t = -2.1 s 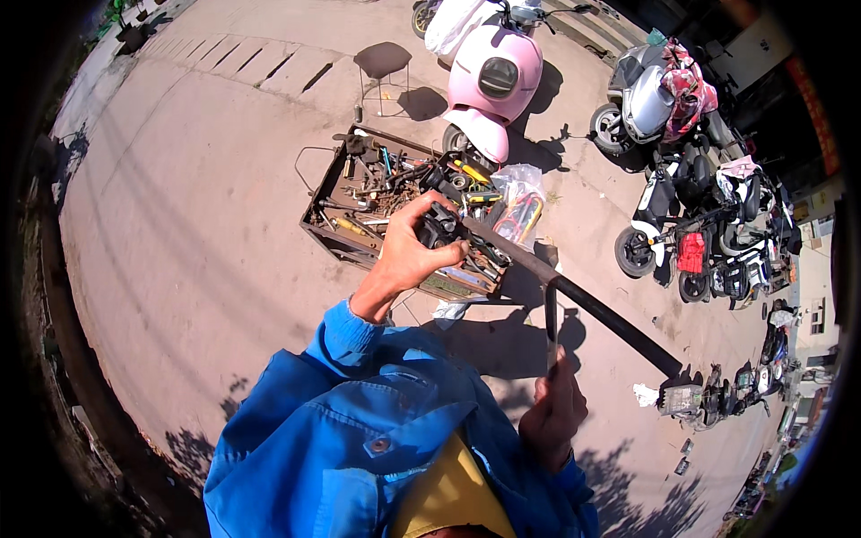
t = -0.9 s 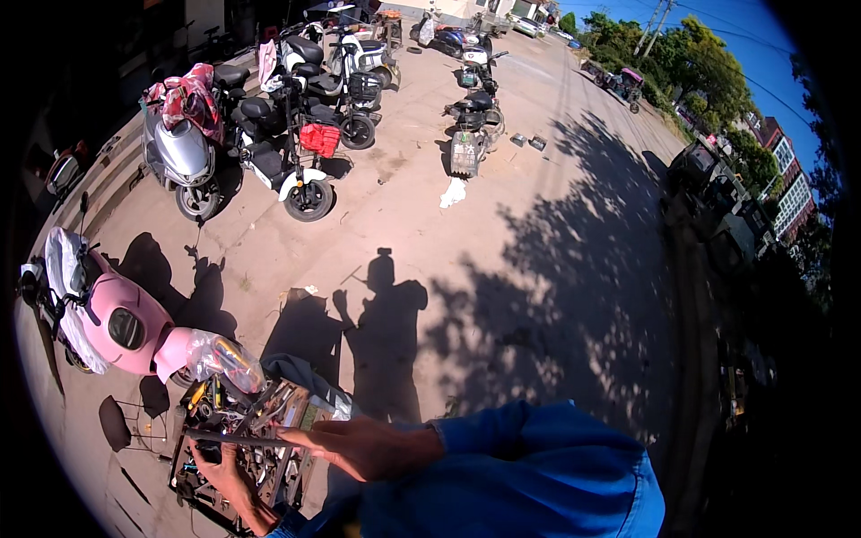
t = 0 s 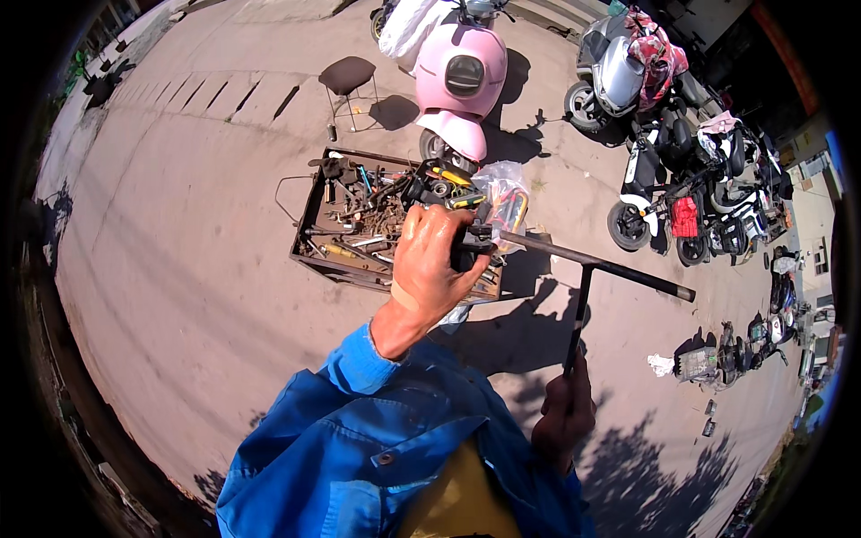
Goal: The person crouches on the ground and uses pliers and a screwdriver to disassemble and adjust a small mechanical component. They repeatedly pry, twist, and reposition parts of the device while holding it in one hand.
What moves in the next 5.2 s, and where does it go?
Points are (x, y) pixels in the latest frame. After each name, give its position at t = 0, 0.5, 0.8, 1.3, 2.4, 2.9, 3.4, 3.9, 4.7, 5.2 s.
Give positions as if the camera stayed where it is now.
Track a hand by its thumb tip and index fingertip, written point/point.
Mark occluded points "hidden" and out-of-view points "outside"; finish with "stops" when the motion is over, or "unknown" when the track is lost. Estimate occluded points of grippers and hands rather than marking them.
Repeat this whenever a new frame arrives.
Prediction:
small black metal brake component: (468, 246) (467, 253) (458, 254) (452, 246) (414, 228) (331, 257) (277, 295) (315, 277) (317, 282) (335, 272)
T-handle socket wrench: (588, 269) (581, 271) (584, 279) (611, 306) (606, 263) (392, 267) (362, 233) stops
left hand: (480, 250)/(468, 221) (475, 256)/(465, 226) (472, 256)/(456, 229) (465, 253)/(446, 226) (439, 244)/(433, 224) (300, 233)/(347, 241) (250, 275)/(287, 280) (294, 255)/(326, 266) (297, 259)/(329, 275) (321, 272)/(351, 268)
right hand: (563, 382)/(578, 348) (557, 383)/(570, 351) (557, 387)/(570, 353) (559, 390)/(572, 360) (570, 371)/(580, 343) (457, 314)/(450, 299) (399, 266)/(397, 258) (466, 270)/(467, 263) (461, 275)/(460, 269) (451, 267)/(449, 261)

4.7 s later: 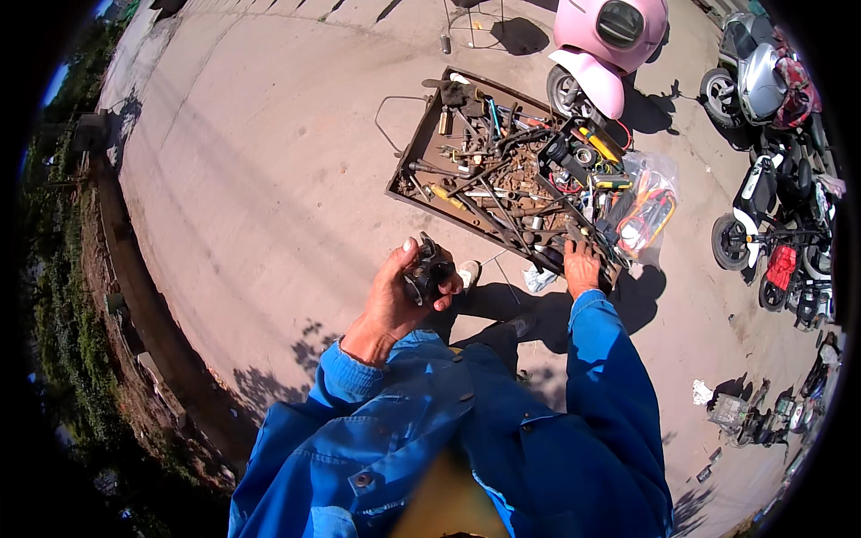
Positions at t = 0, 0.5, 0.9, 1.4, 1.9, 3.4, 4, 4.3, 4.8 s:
small black metal brake component: (428, 270) (458, 269) (475, 276) (489, 288) (487, 305) (501, 322) (504, 331) (500, 331) (495, 337)
red-handled needle-nose pliers: (584, 242) (579, 255) (553, 342) (592, 340) (555, 337) (565, 342) (582, 352) (579, 356) (576, 361)
left hand: (405, 236)/(445, 261) (440, 271)/(479, 264) (472, 306)/(500, 270) (500, 334)/(509, 288) (506, 349)/(509, 293) (522, 368)/(529, 305) (530, 382)/(531, 321) (525, 384)/(523, 322) (522, 387)/(521, 325)
right hand: (573, 253)/(574, 245) (578, 260)/(577, 252) (561, 343)/(551, 301) (568, 375)/(568, 336) (581, 366)/(576, 324) (578, 383)/(587, 337) (580, 397)/(599, 351) (576, 400)/(594, 353) (575, 400)/(594, 356)

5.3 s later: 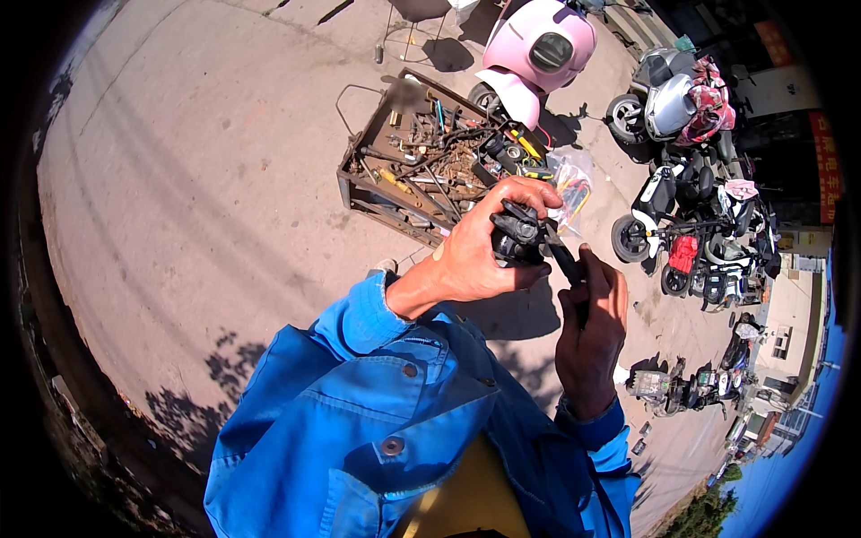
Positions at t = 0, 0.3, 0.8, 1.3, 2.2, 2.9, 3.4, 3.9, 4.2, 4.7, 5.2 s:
small black metal brake component: (518, 234) (516, 229) (518, 224) (515, 212) (515, 216) (506, 208) (510, 209) (511, 209) (512, 210) stops
red-handled needle-nose pliers: (565, 261) (564, 255) (564, 252) (561, 247) (561, 254) (552, 247) stops
left hand: (543, 275)/(543, 216) (542, 267)/(540, 211) (545, 259)/(542, 204) (542, 251)/(534, 194) (542, 256)/(534, 198) (538, 244)/(515, 189) (543, 253)/(518, 189) (545, 252)/(518, 183) (544, 252)/(517, 183) (543, 256)/(520, 190) (541, 257)/(518, 195)
right hand: (570, 301)/(584, 249) (568, 297)/(582, 245) (569, 288)/(583, 239) (567, 289)/(581, 235) (568, 292)/(582, 242) (564, 284)/(573, 232) (564, 276)/(573, 226) (562, 271)/(570, 221) (564, 274)/(570, 225) stops

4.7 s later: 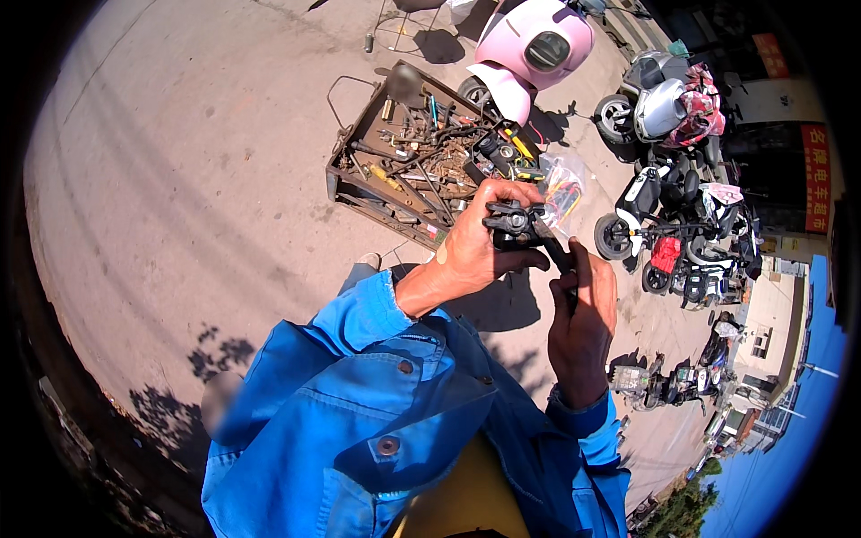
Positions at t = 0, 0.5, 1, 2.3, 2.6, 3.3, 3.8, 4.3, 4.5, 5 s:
small black metal brake component: (514, 226) (515, 227) (499, 228) (467, 212) (470, 211) (477, 211) (480, 210) (483, 209) stops
red-handled needle-nose pliers: (557, 253) (557, 254) (539, 251) (509, 198) (514, 198) (526, 194) stops
left hand: (544, 267)/(526, 202) (542, 269)/(524, 207) (528, 266)/(504, 203) (491, 233)/(457, 196) (484, 227)/(461, 195) (494, 229)/(461, 197) (498, 233)/(463, 197) (498, 231)/(466, 199) stops
right hand: (561, 290)/(573, 244) (561, 290)/(574, 244) (546, 286)/(553, 236) (491, 214)/(491, 195) (494, 213)/(496, 188) (504, 211)/(504, 189) (505, 207)/(505, 189) (508, 208)/(508, 188) (508, 209)/(508, 190) (510, 214)/(508, 197)

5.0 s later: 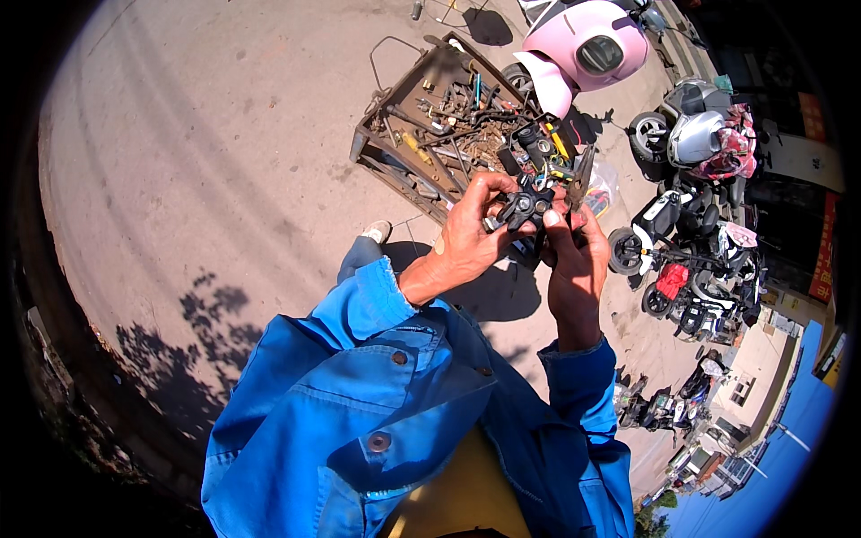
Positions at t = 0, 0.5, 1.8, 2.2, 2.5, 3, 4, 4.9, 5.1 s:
small black metal brake component: (526, 207) (526, 207) (520, 217) (528, 218) (532, 222) (548, 234) (573, 243) stops
red-handled needle-nose pliers: (576, 202) (573, 207) (557, 228) (567, 237) (571, 241) (588, 253) (617, 268) (619, 261) (619, 260)
left hand: (530, 231)/(511, 191) (529, 234)/(517, 191) (516, 236)/(514, 204) (525, 237)/(530, 203) (529, 242)/(537, 204) (544, 254)/(555, 216) (563, 268)/(572, 218) (564, 268)/(575, 214) (566, 264)/(577, 214)
right hand: (551, 214)/(550, 195) (548, 222)/(548, 204) (535, 236)/(536, 226) (543, 236)/(545, 221) (546, 240)/(553, 222) (559, 258)/(568, 240) (577, 273)/(587, 260) (583, 267)/(591, 251) (581, 266)/(592, 249)

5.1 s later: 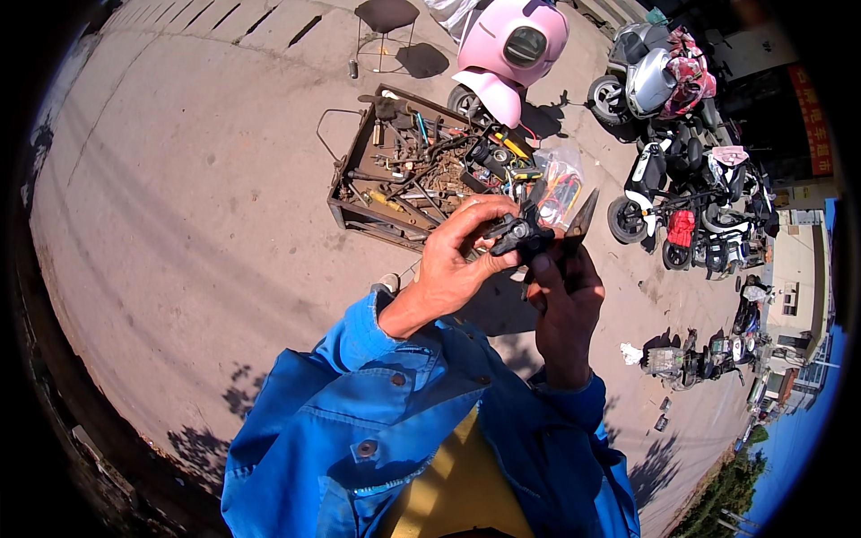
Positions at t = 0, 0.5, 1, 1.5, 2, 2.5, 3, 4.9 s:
small black metal brake component: (521, 235) (516, 241) (516, 249) (520, 249) (519, 250) (451, 204) (442, 241) (498, 242)
red-handled needle-nose pliers: (573, 238) (572, 242) (576, 253) (579, 258) (578, 260) (543, 258) (503, 256) (561, 248)
left hand: (520, 261)/(515, 212) (522, 267)/(518, 218) (521, 278)/(522, 230) (523, 279)/(526, 227) (520, 279)/(526, 228) (437, 187)/(460, 202) (430, 230)/(456, 247) (503, 265)/(501, 217)
right hand: (536, 258)/(545, 238) (533, 266)/(548, 234) (534, 276)/(549, 246) (537, 279)/(554, 248) (536, 281)/(552, 250) (524, 271)/(536, 247) (492, 271)/(502, 243) (521, 260)/(529, 239)

